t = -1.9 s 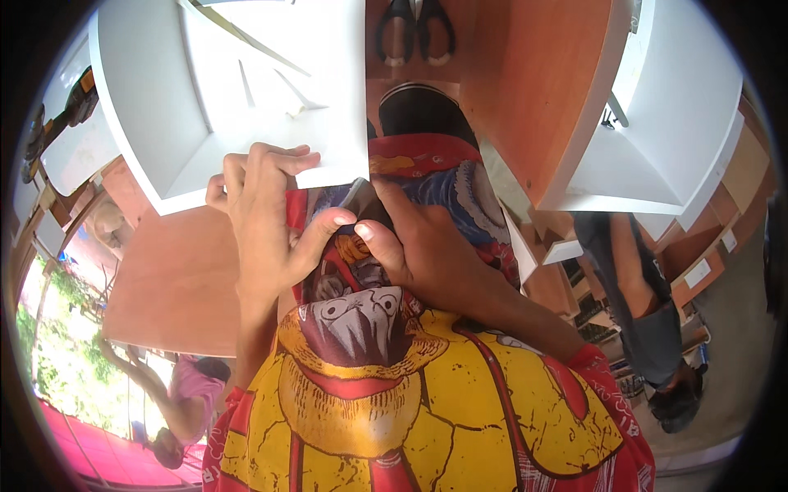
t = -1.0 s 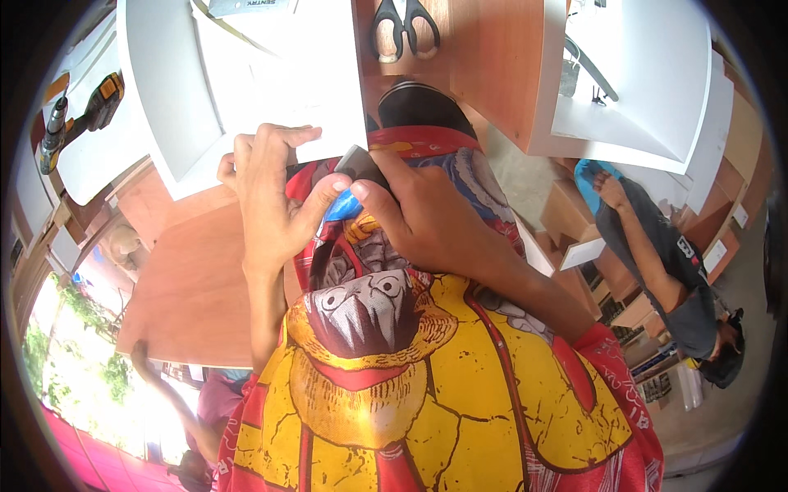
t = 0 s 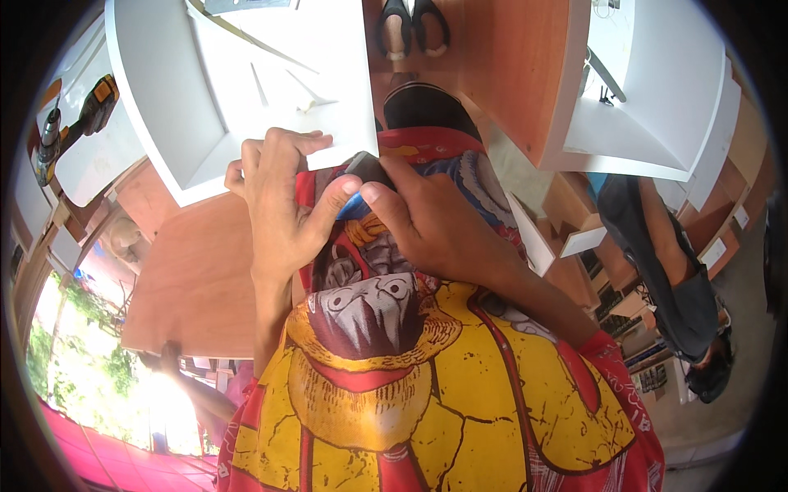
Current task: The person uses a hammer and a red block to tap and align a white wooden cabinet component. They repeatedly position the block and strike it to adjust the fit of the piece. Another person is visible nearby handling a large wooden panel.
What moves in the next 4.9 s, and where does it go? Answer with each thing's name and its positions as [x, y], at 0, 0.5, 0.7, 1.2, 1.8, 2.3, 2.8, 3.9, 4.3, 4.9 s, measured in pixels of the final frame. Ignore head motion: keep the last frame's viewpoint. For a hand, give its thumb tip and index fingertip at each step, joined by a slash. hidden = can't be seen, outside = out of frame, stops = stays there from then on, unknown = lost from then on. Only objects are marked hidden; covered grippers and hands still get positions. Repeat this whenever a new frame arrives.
metal scraper blade with red end: [364, 167] [375, 166] [378, 161] [374, 156] [391, 174] [360, 198] [411, 206] [333, 294] [683, 182] [231, 344]
left hand: [364, 181]/[326, 147] [370, 176]/[337, 151] [370, 171]/[345, 146] [356, 168]/[337, 128] [362, 119]/[354, 103] [354, 106]/[346, 91] [363, 116]/[341, 95] [354, 104]/[329, 105] [359, 138]/[350, 140] [308, 116]/[322, 119]
right hand: [367, 189]/[382, 182] [372, 187]/[395, 185] [375, 183]/[399, 175] [368, 185]/[403, 173] [417, 123]/[417, 111] [407, 107]/[412, 94] [419, 119]/[435, 104] [416, 57]/[420, 30] outside [307, 83]/[342, 20]

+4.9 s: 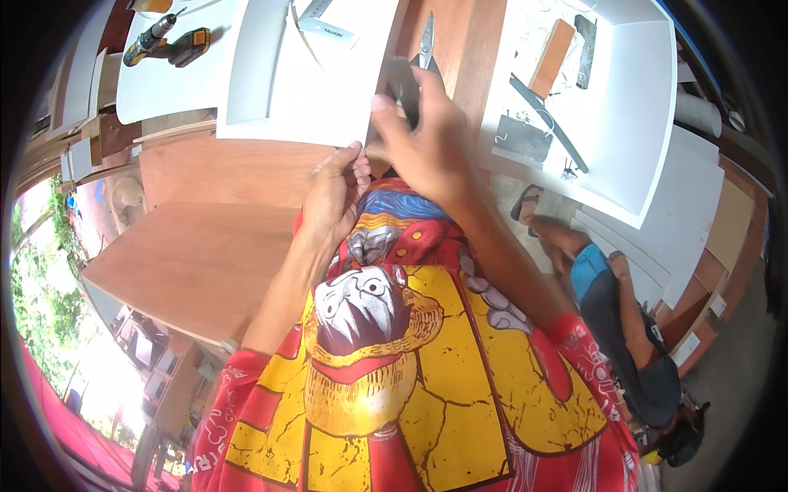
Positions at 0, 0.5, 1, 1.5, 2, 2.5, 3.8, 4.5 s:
metal scraper blade with red end: [403, 89] [369, 70] [389, 72] [437, 32] [467, 61] stops
black-handled scissors: [427, 52] [427, 52] [427, 52] [427, 52] [460, 71] [444, 144] [409, 177] [431, 176]
thin wood sliver: hidden hidden [357, 140] [387, 142] [417, 145] [400, 143] [381, 157] [391, 147]
left hand: [352, 145]/[361, 151] [350, 144]/[355, 147] [350, 151]/[360, 151] [373, 144]/[390, 150] [397, 142]/[409, 151] [385, 150]/[389, 150] [379, 162]/[377, 158] [382, 157]/[380, 154]
right hand: [373, 108]/[409, 77] [346, 98]/[380, 66] [375, 85]/[408, 61] [446, 54]/[453, 29] [444, 92]/[470, 88] [436, 194]/[455, 176] [403, 244]/[441, 217] [421, 226]/[439, 219]

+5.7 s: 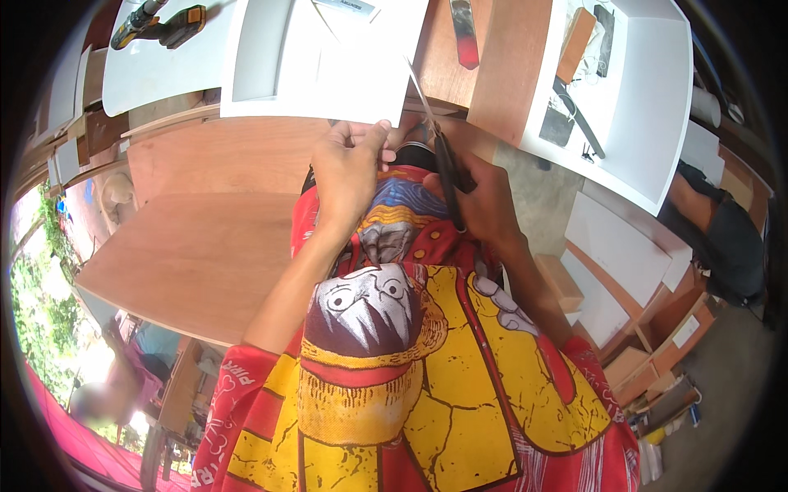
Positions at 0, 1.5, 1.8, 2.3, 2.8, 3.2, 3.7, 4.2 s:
black-handled scissors: [440, 145] [428, 92] [478, 114] [480, 48] stops
claw hammer with dark handle: [579, 118] [579, 118] [579, 118] [579, 118] [579, 118] [532, 75] [585, 43] [479, 163]
left hand: [384, 122]/[381, 135] [379, 130]/[376, 112] [401, 132]/[386, 108] [414, 136]/[403, 119] [424, 139]/[402, 122] [397, 129]/[369, 120] [376, 109]/[375, 105] [418, 115]/[417, 113]
right hand: [424, 180]/[439, 162] [398, 133]/[418, 123] [437, 137]/[452, 129] [458, 73]/[472, 86] [496, 81]/[497, 71] [535, 82]/[547, 77] [585, 28]/[583, 17] [469, 172]/[470, 153]

